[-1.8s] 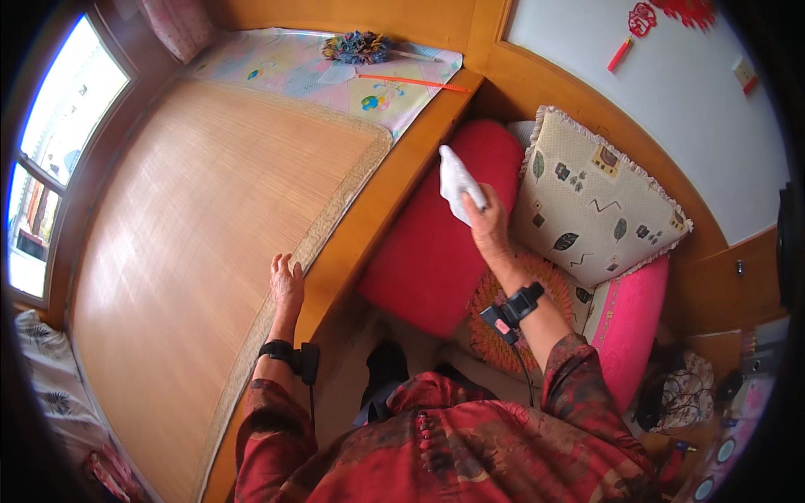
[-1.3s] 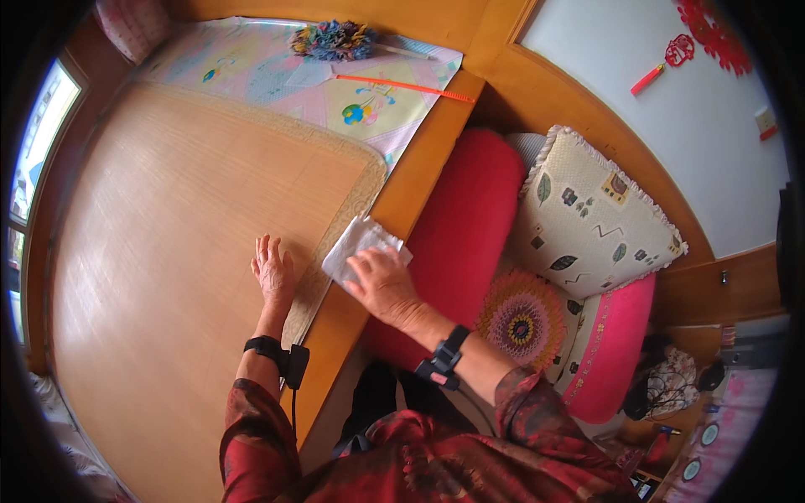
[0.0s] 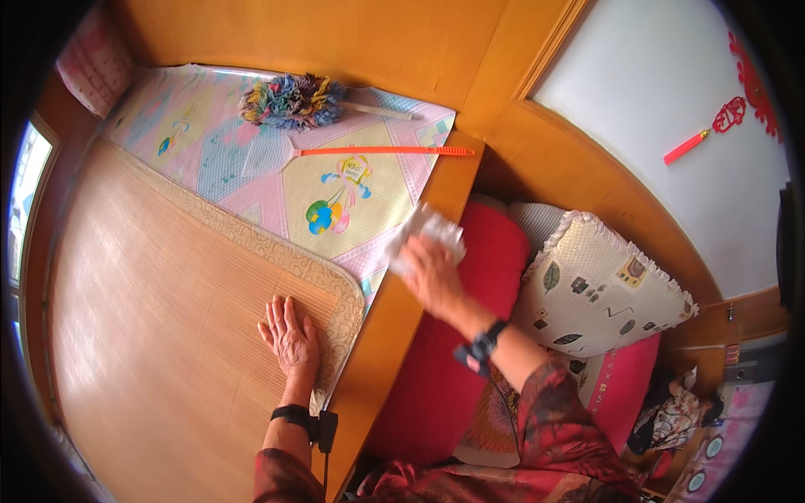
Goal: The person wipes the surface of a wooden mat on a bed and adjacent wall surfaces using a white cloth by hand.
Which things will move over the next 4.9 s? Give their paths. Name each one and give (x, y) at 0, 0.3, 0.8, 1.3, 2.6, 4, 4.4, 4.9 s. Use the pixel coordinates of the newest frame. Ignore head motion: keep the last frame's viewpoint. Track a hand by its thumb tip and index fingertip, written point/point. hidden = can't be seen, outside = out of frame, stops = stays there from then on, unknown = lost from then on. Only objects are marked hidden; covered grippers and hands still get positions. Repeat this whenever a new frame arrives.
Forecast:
white cloth: (425, 239) (442, 222) (474, 155) (471, 113) (561, 139) (469, 170) (444, 218) (415, 292)
right hand: (408, 277)/(405, 250) (429, 249)/(424, 233) (458, 160)/(461, 144) (462, 128)/(453, 125) (565, 135)/(561, 123) (466, 165)/(466, 151) (432, 232)/(434, 210) (401, 346)/(393, 335)

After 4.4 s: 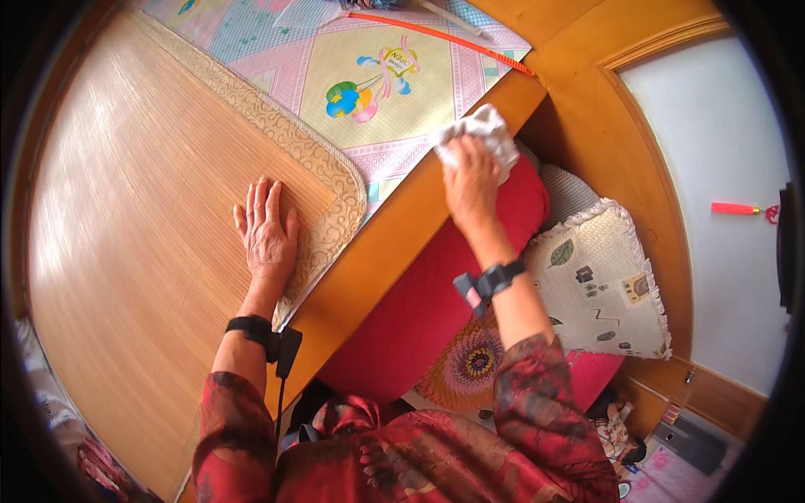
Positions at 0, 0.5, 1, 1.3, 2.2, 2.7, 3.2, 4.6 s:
white cloth: (475, 143) (418, 215) (525, 111) (402, 211) (472, 155) (458, 187) (422, 206) (422, 208)
left hand: (290, 215)/(275, 188) (290, 215)/(276, 188) (298, 213)/(283, 184) (295, 213)/(279, 186) (301, 205)/(283, 178) (395, 414)/(405, 402) (429, 467)/(429, 474) (411, 460)/(411, 464)
right hand: (456, 154)/(467, 131) (384, 274)/(378, 259) (505, 112)/(514, 95) (409, 235)/(410, 210) (450, 154)/(455, 137) (436, 187)/(447, 169) (406, 219)/(416, 196) (407, 225)/(414, 200)

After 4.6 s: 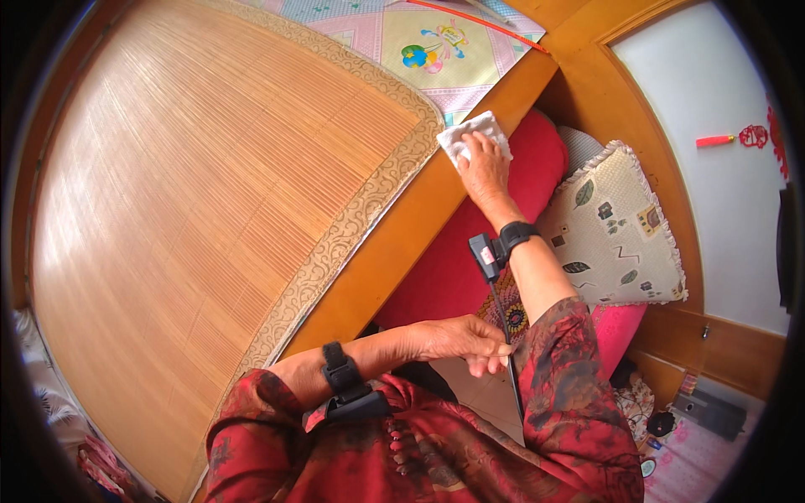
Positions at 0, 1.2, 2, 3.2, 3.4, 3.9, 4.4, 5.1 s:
white cloth: (474, 142) (470, 86) (320, 200) (323, 37) (394, 38) (359, 45) (321, 153) (397, 117)
left hand: (502, 351)/(499, 362) (316, 222)/(300, 197) (286, 218)/(274, 198) (351, 39)/(336, 24) (416, 50)/(409, 29) (404, 64)/(403, 43) (331, 158)/(325, 125) (419, 146)/(420, 117)
right hand: (462, 156)/(468, 135) (468, 88)/(465, 76) (413, 140)/(406, 124) (490, 117)/(495, 97) (490, 117)/(495, 97) (493, 116)/(498, 97) (492, 108)/(496, 91) (489, 109)/(493, 90)

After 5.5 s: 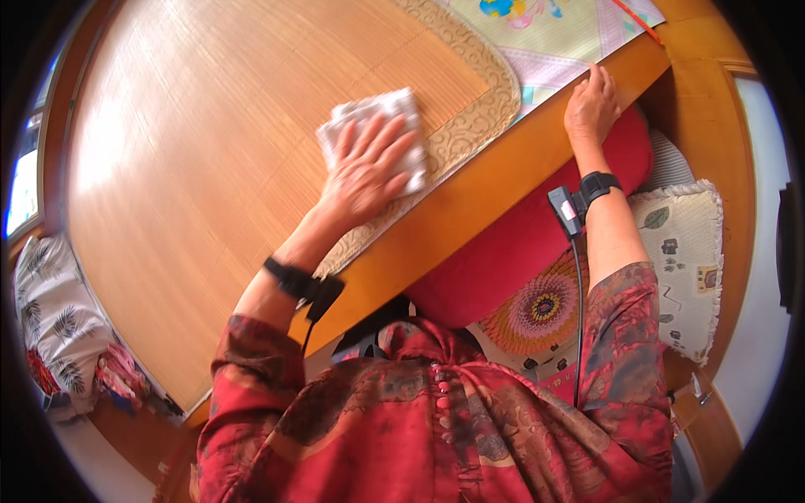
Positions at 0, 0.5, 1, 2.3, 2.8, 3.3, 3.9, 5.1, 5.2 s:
white cloth: (372, 142) (275, 253) (425, 137) (334, 221) (336, 215) (340, 208) (336, 220) (344, 218) (344, 218)
left hand: (417, 166)/(423, 126) (302, 279)/(285, 248) (469, 160)/(475, 118) (374, 245)/(365, 207) (372, 233)/(360, 197) (382, 220)/(370, 184) (373, 228)/(356, 195) unknown
right hand: (577, 83)/(586, 67) (582, 79)/(589, 62) (584, 79)/(591, 62) (521, 154)/(520, 133) unknown

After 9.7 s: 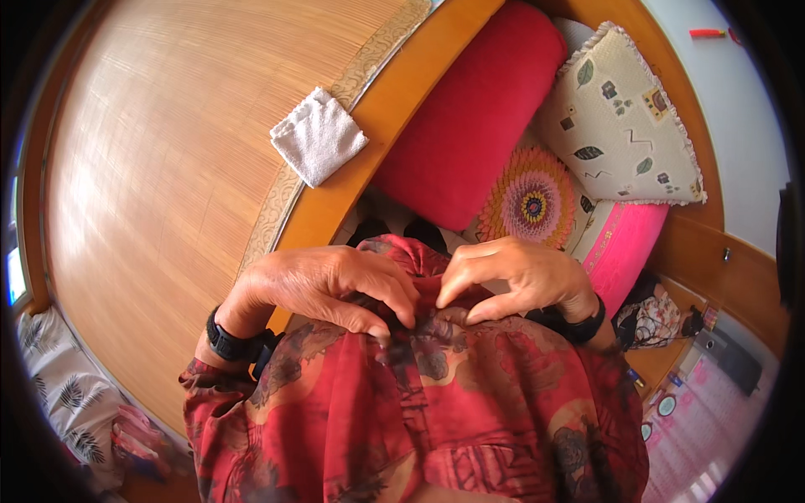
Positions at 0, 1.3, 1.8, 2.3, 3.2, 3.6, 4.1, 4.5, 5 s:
left hand: (379, 343)/(408, 326) (414, 299)/(435, 292) (404, 290)/(422, 286) (361, 289)/(371, 280) (354, 262)/(357, 259) (371, 260)/(377, 252) (379, 271)/(389, 263) (389, 282)/(404, 272) (315, 148)/(310, 128)
right hand: (472, 316)/(449, 300) (444, 258)/(432, 249) (432, 225)/(436, 224) (431, 247)/(426, 236) (454, 275)/(459, 278) (439, 287)/(449, 286) (486, 268)/(497, 267) (492, 288)/(499, 285) (503, 80)/(502, 67)

